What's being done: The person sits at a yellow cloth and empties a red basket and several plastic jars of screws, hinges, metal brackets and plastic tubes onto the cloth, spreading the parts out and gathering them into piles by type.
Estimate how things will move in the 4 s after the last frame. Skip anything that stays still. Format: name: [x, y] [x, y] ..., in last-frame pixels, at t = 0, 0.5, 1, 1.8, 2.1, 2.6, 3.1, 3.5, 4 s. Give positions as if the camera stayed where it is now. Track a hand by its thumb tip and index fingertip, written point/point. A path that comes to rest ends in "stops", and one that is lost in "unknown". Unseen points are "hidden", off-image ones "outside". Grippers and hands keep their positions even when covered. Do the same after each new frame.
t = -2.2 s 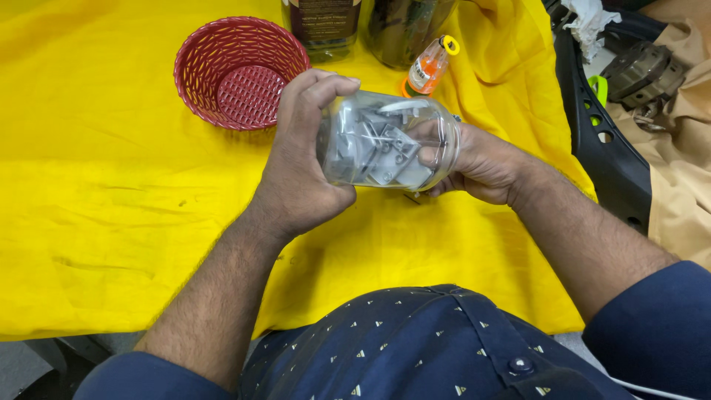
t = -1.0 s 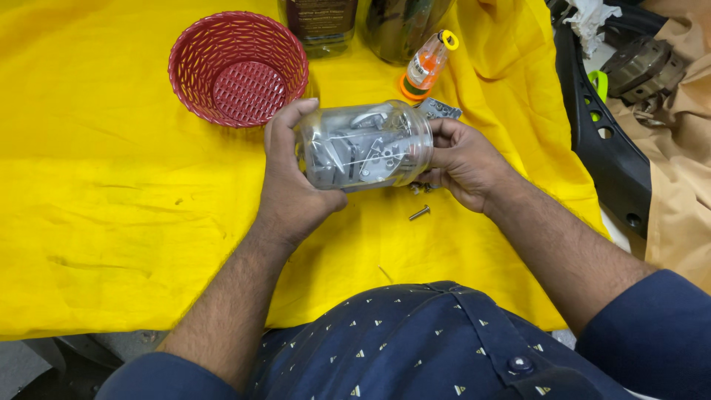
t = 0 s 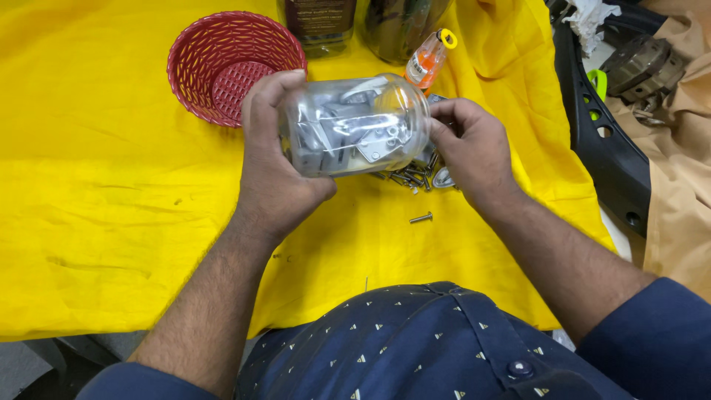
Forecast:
clear plastic jar with blue label: [354, 126] [384, 137] [371, 138] [340, 144] [372, 137] [369, 117] [380, 139] [384, 139] [389, 143]
gray metal hinge: [383, 141] [395, 158] [402, 155] [417, 112] hidden hidden hidden hidden hidden
left hand: [326, 175]/[300, 77] [342, 182]/[347, 81] [335, 185]/[326, 85] [320, 202]/[273, 106] [334, 184]/[347, 92] [336, 173]/[317, 57] [342, 199]/[321, 71] [346, 199]/[328, 72] [352, 202]/[327, 78]
right hand: [419, 130]/[423, 118] [410, 139]/[399, 136] [415, 139]/[405, 134] [402, 129]/[406, 105] [418, 97]/[397, 98] [421, 119]/[405, 103] [394, 178]/[391, 132] [396, 179]/[388, 132] [414, 167]/[405, 131]

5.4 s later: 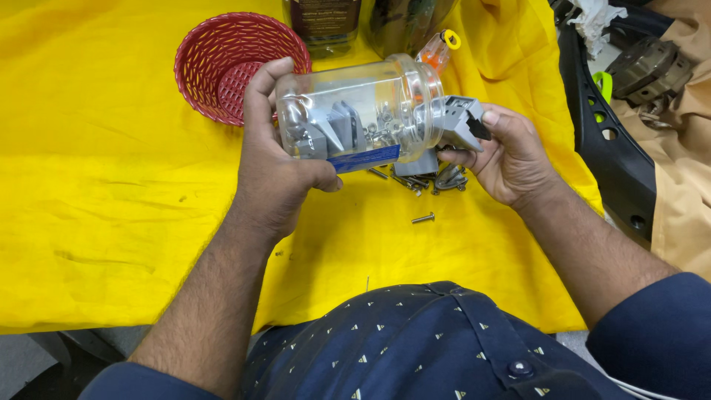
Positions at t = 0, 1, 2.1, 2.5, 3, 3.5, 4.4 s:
clear plastic jar with blue label: [358, 113] [342, 114] [401, 121] [414, 123] [395, 118] [375, 127] [345, 99]
gray metal hinge: [461, 122] [436, 130] hidden hidden hidden hidden hidden
left hand: [334, 184]/[292, 61] [323, 185]/[270, 64] [369, 158]/[393, 54] [417, 162]/[433, 59] [364, 155]/[356, 56] [361, 186]/[310, 94] [352, 179]/[265, 98]
right hand: [487, 117]/[455, 112] [423, 143]/[427, 122] [441, 107]/[420, 99] [441, 111]/[406, 99] [438, 116]/[420, 96] [461, 90]/[441, 86] [453, 109]/[473, 94]

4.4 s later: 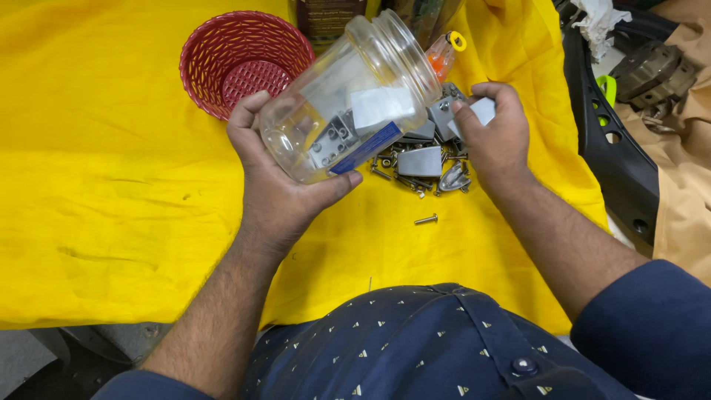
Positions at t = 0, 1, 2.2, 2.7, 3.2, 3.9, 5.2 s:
clear plastic jar with blue label: [348, 100] [406, 121] [427, 116] [363, 90] [380, 91] [445, 118] [358, 79]
gray metal hinge: [464, 116] hidden hidden [457, 143] [457, 143] hidden hidden
gray metal hinge: [381, 108] [381, 108] [451, 124] [474, 105] [465, 114] hidden hidden
gray metal hinge: [332, 142] [332, 142] [332, 142] [332, 142] [332, 142] hidden [498, 112]
left hand: [354, 181]/[268, 99] [369, 167]/[366, 69] [385, 169]/[366, 57] [353, 159]/[294, 53] [355, 154]/[315, 42] [428, 160]/[493, 67] [279, 49]/[323, 56]
right hand: [456, 111]/[475, 96] [458, 99]/[461, 99] [447, 145]/[445, 105] [481, 121]/[483, 107] [477, 117]/[466, 106] [476, 101]/[434, 89] [505, 93]/[487, 94]

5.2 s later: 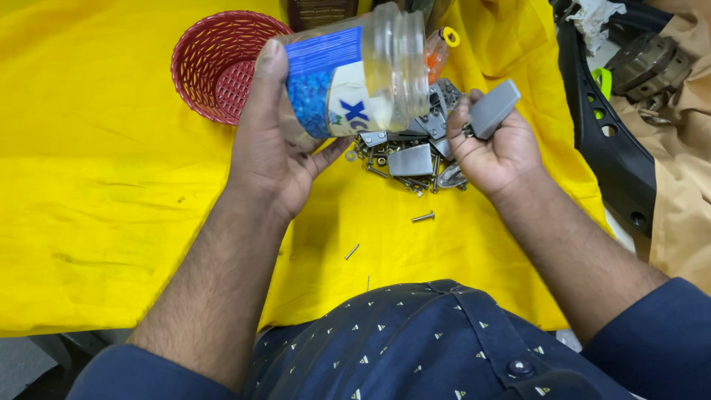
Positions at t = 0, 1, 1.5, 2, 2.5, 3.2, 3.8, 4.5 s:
clear plastic jar with blue label: [350, 78] [346, 93] [355, 90] [366, 101] [433, 99] [507, 108] [414, 79] [380, 73]
gray metal hinge: [491, 109] [452, 137] [454, 136] [439, 164] hidden hidden hidden [434, 167]
left hand: [269, 49]/[315, 56] [245, 74]/[312, 61] [265, 78]/[313, 62] [286, 77]/[323, 63] [446, 141]/[401, 7] [483, 198]/[567, 44] [422, 101]/outside [249, 61]/[327, 45]
right hand: [498, 90]/[480, 91] [465, 102]/[455, 105] [443, 144]/[450, 120] [443, 142]/[445, 123] [473, 116]/[437, 100] [479, 138]/[433, 119] [440, 160]/[423, 156] [463, 112]/[466, 107]

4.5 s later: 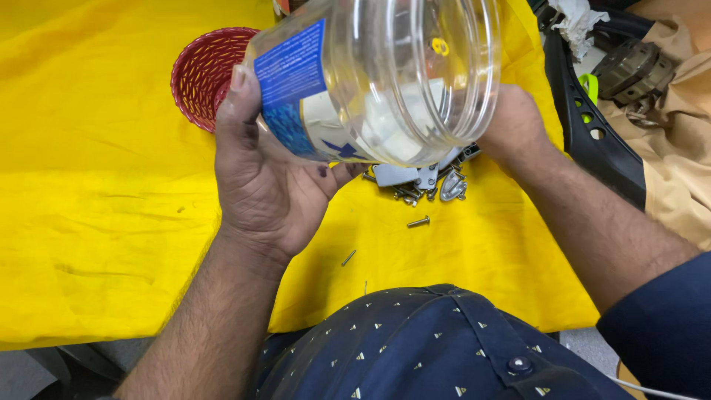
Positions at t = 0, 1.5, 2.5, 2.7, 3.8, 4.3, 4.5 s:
clear plastic jar with blue label: [367, 78] [344, 56] [386, 83] [410, 89] [544, 48] [547, 63] [552, 55]
left hand: [237, 70]/[315, 52] [339, 71]/outside [309, 84]/[350, 87] [338, 93]/[371, 110] [361, 35]/[353, 35] outside outside
right hand: [454, 115]/[457, 110] [461, 121]/[447, 104] [454, 107]/[453, 74] [460, 120]/[470, 90] [555, 87]/[586, 28] [559, 80]/[594, 30] [547, 81]/[570, 40]

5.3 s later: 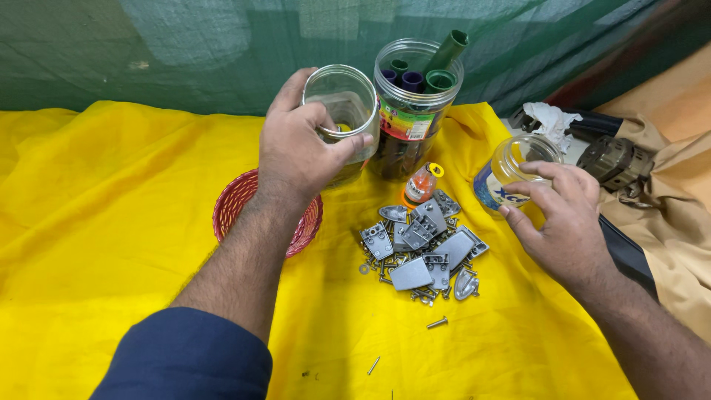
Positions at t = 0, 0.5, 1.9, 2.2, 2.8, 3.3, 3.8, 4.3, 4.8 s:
glass coffee jar with orange and brown label: [337, 128] [340, 161] [356, 280] [368, 296] [435, 270] [435, 278] [390, 287] [380, 289] [376, 300]
left hand: [363, 140]/[328, 137] [371, 142]/[317, 154] [389, 317]/[338, 321] [397, 333]/[348, 321] [461, 338]/[390, 187] [386, 350]/[378, 231] [342, 333]/[372, 237] [357, 329]/[387, 239] [362, 332]/[385, 246]
right hand: [507, 214]/[509, 192] [522, 204]/[528, 185] [608, 115]/[620, 83] [604, 169]/[612, 128] [477, 323]/[459, 268] [513, 307]/[512, 284] [488, 254]/[460, 254] [475, 240]/[443, 244] [459, 257]/[436, 258]

